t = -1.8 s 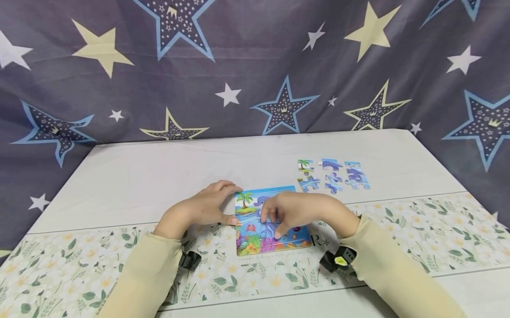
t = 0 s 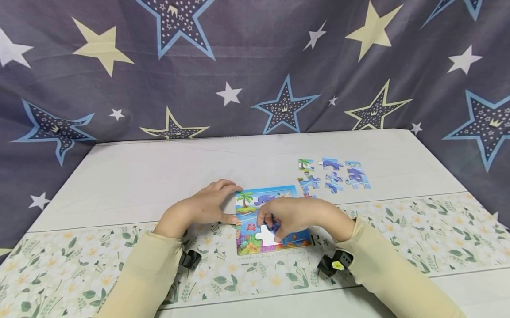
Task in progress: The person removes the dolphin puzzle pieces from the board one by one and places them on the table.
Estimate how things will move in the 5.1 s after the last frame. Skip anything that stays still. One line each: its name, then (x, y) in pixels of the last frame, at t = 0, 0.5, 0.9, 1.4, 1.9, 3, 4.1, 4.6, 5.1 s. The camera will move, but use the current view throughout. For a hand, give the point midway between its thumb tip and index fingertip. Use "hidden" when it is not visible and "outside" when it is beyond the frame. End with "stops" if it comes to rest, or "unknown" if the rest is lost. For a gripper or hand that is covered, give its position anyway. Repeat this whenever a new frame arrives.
puzzle piece with pink coral: (269, 235) (271, 238) (272, 238) (271, 237) (270, 231) (316, 215) (337, 201) stops
right hand: (262, 233) (258, 232) (256, 230) (257, 227) (256, 221) (304, 203) (323, 192) (322, 190) (315, 189)

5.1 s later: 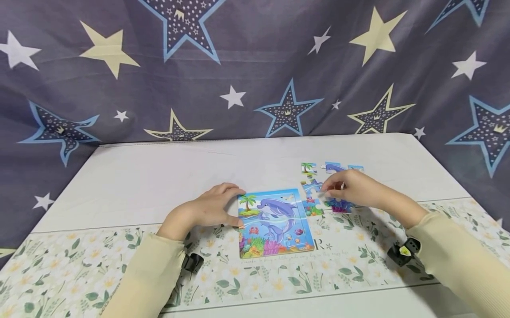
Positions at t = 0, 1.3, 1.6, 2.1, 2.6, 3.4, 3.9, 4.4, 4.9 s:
blue corner puzzle piece with fish and shells: (300, 238) (300, 238) (300, 237) (301, 236) (301, 235) (301, 231) (308, 225) (323, 220) (335, 217)
right hand: (318, 193) (292, 226) (287, 229) (287, 231) (288, 227) (296, 218) (305, 214) (319, 210) (331, 207)

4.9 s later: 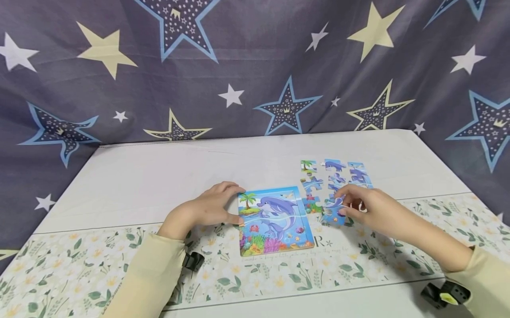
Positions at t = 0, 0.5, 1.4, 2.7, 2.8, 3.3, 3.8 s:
blue corner puzzle piece with fish and shells: (334, 215) (354, 210) (368, 203) (371, 201) stops
right hand: (330, 204) (349, 203) (364, 193) stops

